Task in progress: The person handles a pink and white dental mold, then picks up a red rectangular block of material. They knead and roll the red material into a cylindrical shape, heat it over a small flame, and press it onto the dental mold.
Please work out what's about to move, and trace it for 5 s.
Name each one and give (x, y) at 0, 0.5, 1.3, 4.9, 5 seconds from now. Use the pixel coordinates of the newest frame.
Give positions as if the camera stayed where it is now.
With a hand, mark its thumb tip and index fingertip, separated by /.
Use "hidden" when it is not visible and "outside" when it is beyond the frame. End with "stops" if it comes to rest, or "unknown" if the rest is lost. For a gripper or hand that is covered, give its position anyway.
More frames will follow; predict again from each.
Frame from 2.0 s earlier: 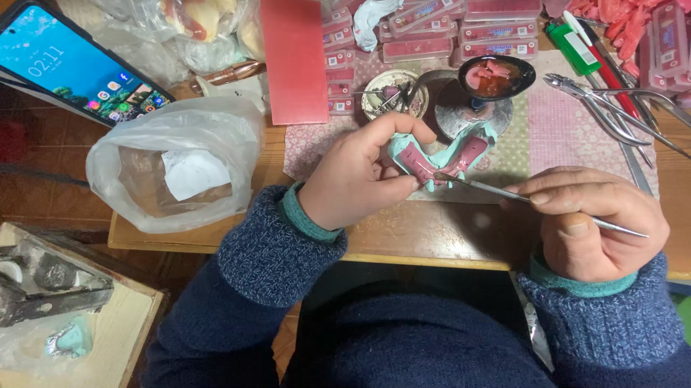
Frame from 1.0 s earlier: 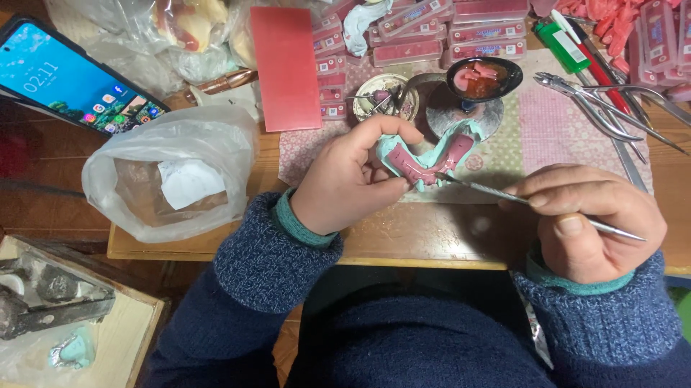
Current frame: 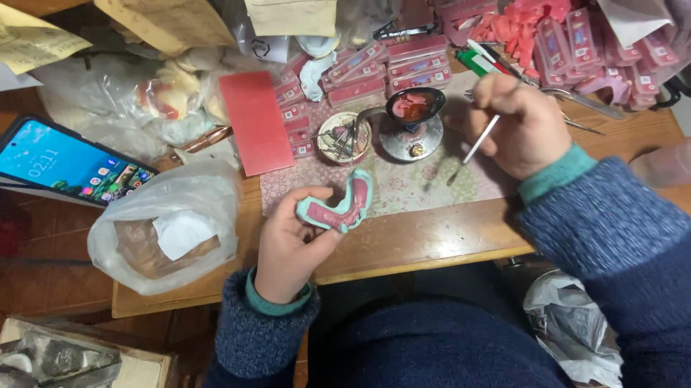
teal dental mold with pink wax: (339, 211) (321, 220) (326, 229) (161, 238) (161, 238)
metal wax spatula: (478, 143) (508, 178) (481, 170) hidden hidden
round metal alcohol burner: (411, 137) (417, 156) (393, 149) stops
left hand: (338, 232)/(329, 195) (325, 241)/(310, 201) (325, 250)/(311, 205) outside (87, 365)/(51, 363)
right hand: (503, 98)/(487, 104) (525, 149)/(509, 157) (510, 194)/(504, 185) unknown

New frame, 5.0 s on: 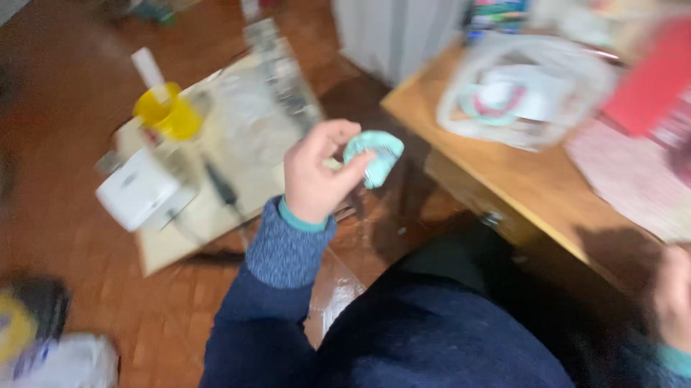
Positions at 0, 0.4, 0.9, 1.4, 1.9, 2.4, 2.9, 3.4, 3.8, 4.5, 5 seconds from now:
teal dental mold with metal framework: (375, 155) outside outside outside outside outside (643, 164) outside hidden hidden hidden
red rectangular wax sheet: (653, 81) (653, 81) (653, 81) (663, 80) outside outside outside outside outside outside outside
left hand: (369, 157)/(353, 134) (620, 224)/(625, 188) (634, 198)/(636, 169) (635, 76)/(635, 76) outside (642, 263)/outside (612, 185)/(663, 109) (650, 220)/outside outside outside outside
right hand: (673, 274)/(661, 271) outside outside outside outside outside outside outside outside outside outside

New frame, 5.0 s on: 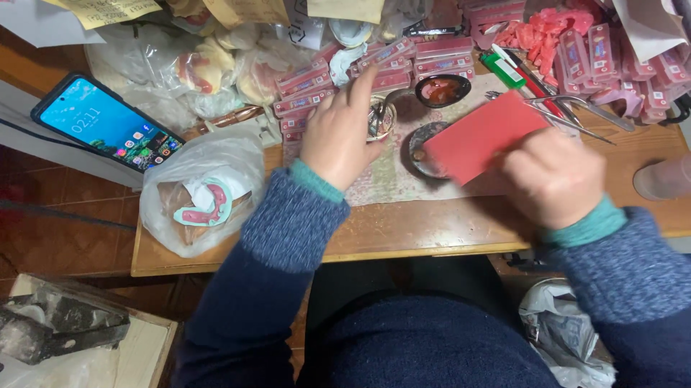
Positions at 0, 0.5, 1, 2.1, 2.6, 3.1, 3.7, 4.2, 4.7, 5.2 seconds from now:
teal dental mold with metal framework: hidden (305, 182) (307, 167) (294, 164) stops
red rectangular wax sheet: (485, 136) (497, 123) (499, 130) (495, 124) (488, 131) (445, 160) (507, 163) (569, 147) (488, 139) (442, 170)
left hand: (382, 145)/(368, 61) (319, 204)/(280, 146) (320, 193)/(290, 144) (347, 225)/(344, 208) (332, 227)/(343, 212) (330, 229)/(342, 213) (408, 268)/(348, 205) (526, 316)/(518, 312) (324, 294)/(312, 291) (270, 274)/(254, 248)
right hand: (500, 169)/(509, 170) (504, 160)/(512, 164) (505, 166)/(514, 170) (504, 157)/(511, 157) (507, 161)/(510, 161) (473, 194)/(470, 190) (518, 200)/(523, 198) (575, 184)/(589, 182) (497, 177)/(503, 174) (477, 200)/(477, 197)

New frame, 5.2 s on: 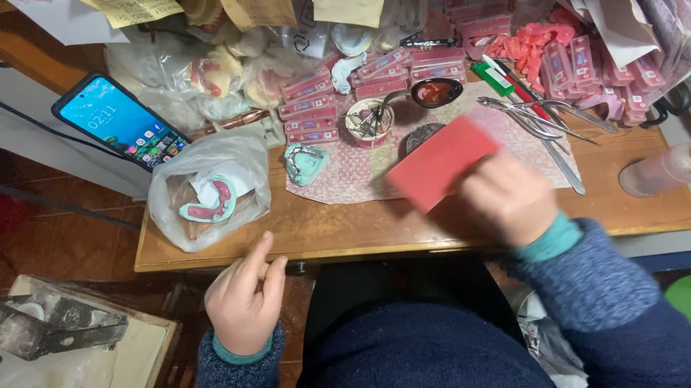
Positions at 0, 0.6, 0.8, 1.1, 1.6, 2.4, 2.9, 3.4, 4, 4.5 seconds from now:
red rectangular wax sheet: (443, 163) (453, 154) (477, 132) (401, 203) (381, 230) (381, 235) (381, 232) (389, 234) (400, 234) (469, 190)
left hand: (279, 259)/(266, 233) (289, 257)/(283, 240) (288, 255)/(282, 238) (310, 219)/(303, 191) (369, 228)/(380, 207) (362, 228)/(371, 217) (362, 234)/(369, 211) (367, 228)/(358, 223) (358, 236)/(352, 234) (382, 230)/(364, 195)
right hand: (475, 191)/(475, 187) (478, 183)/(478, 179) (489, 162)/(495, 160) (417, 211)/(428, 204) (411, 220)/(407, 184) (402, 228)/(385, 210) (394, 229)/(388, 203) (411, 223)/(408, 219) (443, 218)/(444, 214) (490, 190)/(494, 189)

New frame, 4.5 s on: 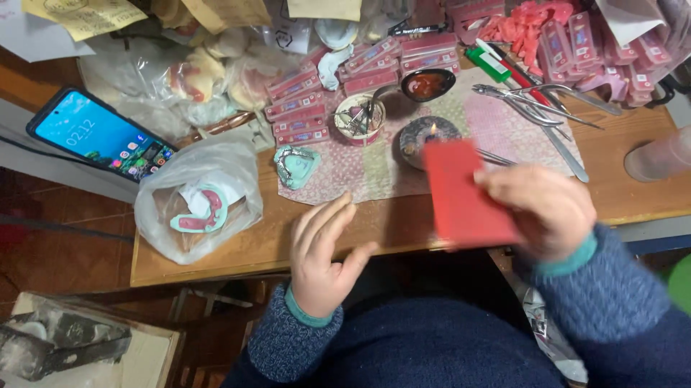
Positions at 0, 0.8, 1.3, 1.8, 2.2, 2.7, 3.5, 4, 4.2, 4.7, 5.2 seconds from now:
red rectangular wax sheet: (464, 194) (457, 127) (425, 168) (414, 181) (464, 117) (465, 123) (387, 242) (390, 242) (388, 243) (391, 240) (401, 242)
left hand: (374, 243)/(353, 208) (360, 234)/(351, 210) (359, 234)/(351, 209) (360, 233)/(353, 210) (360, 234)/(354, 212) (359, 236)/(353, 214) (369, 240)/(380, 219) (370, 233)/(377, 223) (368, 237)/(378, 227) (369, 242)/(372, 222) (368, 248)/(362, 236)
right hand: (486, 194)/(490, 192) (473, 159)/(473, 152) (457, 201)/(446, 189) (447, 210)/(435, 197) (479, 142)/(487, 142) (476, 160)/(477, 156) (404, 227)/(391, 201) (403, 232)/(400, 223) (406, 238)/(397, 227) (408, 239)/(402, 217) (441, 240)/(438, 228)

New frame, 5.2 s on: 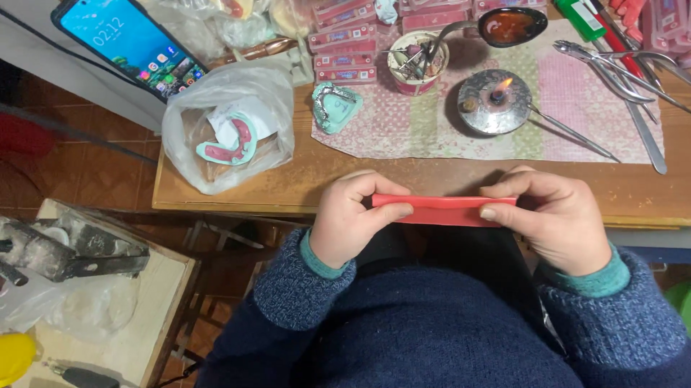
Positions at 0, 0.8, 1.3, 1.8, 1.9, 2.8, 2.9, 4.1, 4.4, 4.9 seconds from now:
red rectangular wax sheet: (444, 209) (476, 217) (544, 95) (467, 146) (470, 140) (555, 63) (541, 73) (533, 83) (493, 110) (564, 64)
left hand: (407, 210)/(403, 196) (407, 219)/(403, 207) (386, 184)/(384, 156) (384, 187)/(384, 170) (383, 188)/(384, 171) (384, 189)/(386, 176) (385, 190)/(386, 176) (387, 191)/(389, 178) stops
right hand: (487, 214)/(487, 200) (481, 243)/(473, 214) (558, 105)/(573, 112) (496, 163)/(485, 147) (497, 167)/(482, 151) (547, 96)/(561, 94) (544, 94)/(563, 95) (543, 117)/(546, 109) (517, 138)/(521, 130) (555, 93)/(573, 92)

